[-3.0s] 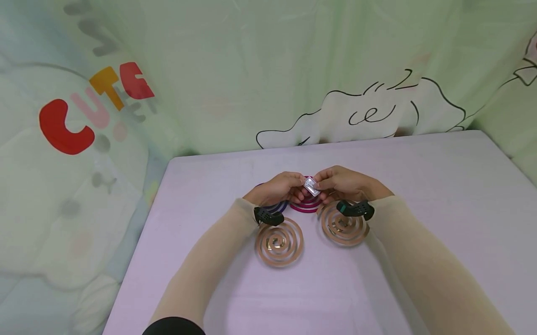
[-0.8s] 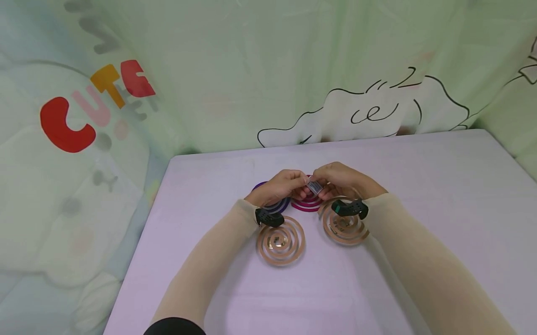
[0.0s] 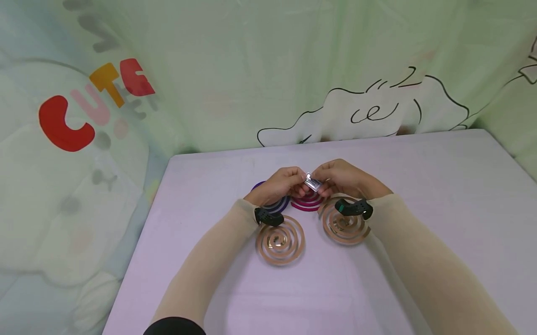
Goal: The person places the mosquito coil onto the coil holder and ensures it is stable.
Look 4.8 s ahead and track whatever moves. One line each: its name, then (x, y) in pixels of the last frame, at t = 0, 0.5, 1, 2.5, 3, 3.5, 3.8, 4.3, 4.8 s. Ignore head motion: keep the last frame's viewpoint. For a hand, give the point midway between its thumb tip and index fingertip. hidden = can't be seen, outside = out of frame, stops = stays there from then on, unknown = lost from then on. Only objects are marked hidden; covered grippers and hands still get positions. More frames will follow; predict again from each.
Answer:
right hand: (324, 178) (323, 176) (323, 180) (322, 181) (324, 187) (326, 188) (325, 189) (325, 192) (326, 193)

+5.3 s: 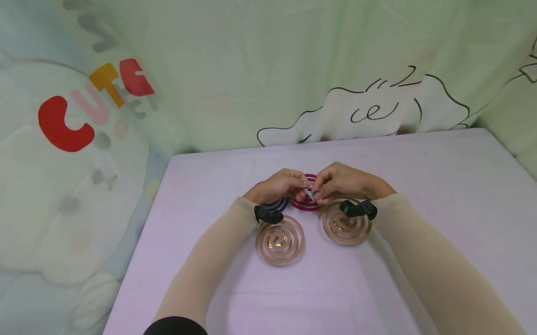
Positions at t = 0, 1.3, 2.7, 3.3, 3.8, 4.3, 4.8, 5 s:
magenta spiral mosquito coil: (308, 193) (308, 193) (308, 193) (310, 194) (309, 188) (304, 177) (306, 174) (311, 170)
small silver metal coil holder: (309, 193) (309, 190) (327, 178) (326, 183) (325, 180) (328, 182) (324, 185) (320, 186)
left hand: (319, 186) (318, 185) (313, 181) (312, 186) (312, 174) (313, 166) (315, 177) (321, 173)
right hand: (327, 195) (325, 189) (344, 178) (344, 183) (342, 180) (343, 178) (340, 178) (338, 178)

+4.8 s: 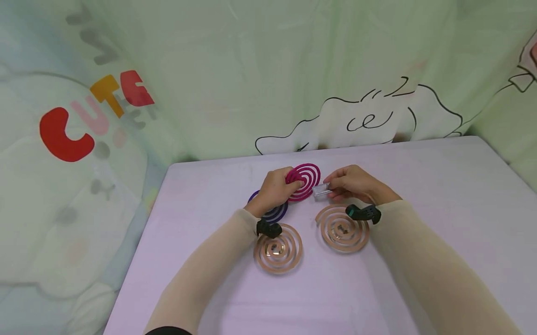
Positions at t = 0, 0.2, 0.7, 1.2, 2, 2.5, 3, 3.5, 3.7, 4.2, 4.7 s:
magenta spiral mosquito coil: (303, 181) (308, 178) (316, 179) (317, 177) (322, 177) (321, 174) (312, 169) stops
small silver metal coil holder: (321, 192) (318, 193) (314, 192) (316, 189) (318, 188) (316, 183) stops
left hand: (312, 184) (318, 180) (325, 183) (326, 181) (328, 180) (329, 177) (324, 175) stops
right hand: (337, 185) (336, 185) (332, 182) (333, 180) (332, 176) stops

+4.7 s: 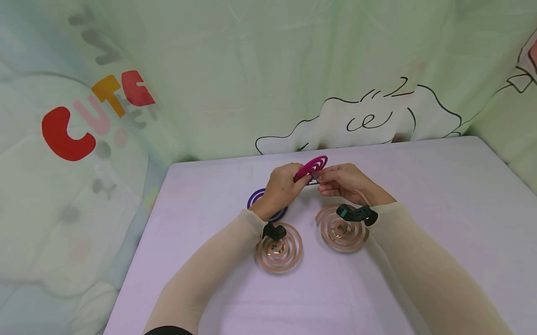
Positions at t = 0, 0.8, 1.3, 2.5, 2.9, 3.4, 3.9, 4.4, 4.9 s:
magenta spiral mosquito coil: (310, 168) (315, 170) (318, 173) (319, 179) (323, 178) (332, 178) (340, 176) (337, 174) (328, 172)
small silver metal coil holder: (313, 181) (314, 182) (315, 184) (319, 197) (319, 197) (319, 197) (321, 198) (318, 196) (316, 190)
left hand: (321, 176) (322, 178) (323, 180) (322, 185) (322, 179) (322, 178) (337, 194) (334, 187) (336, 184)
right hand: (328, 176) (328, 178) (329, 179) (336, 175) (342, 173) (343, 173) (355, 172) (353, 170) (346, 175)

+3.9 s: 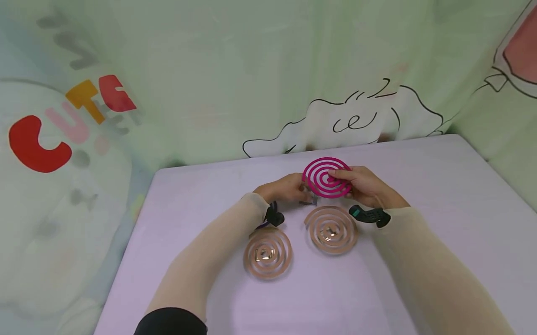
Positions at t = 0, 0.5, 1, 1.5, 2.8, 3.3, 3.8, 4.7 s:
magenta spiral mosquito coil: (327, 178) (325, 176) (315, 174) (313, 183) (309, 188) stops
left hand: (325, 195) (321, 189) (323, 185) (325, 190) (320, 191) (317, 186) stops
right hand: (342, 173) (340, 172) (333, 176) (332, 184) (328, 191) (325, 187) stops

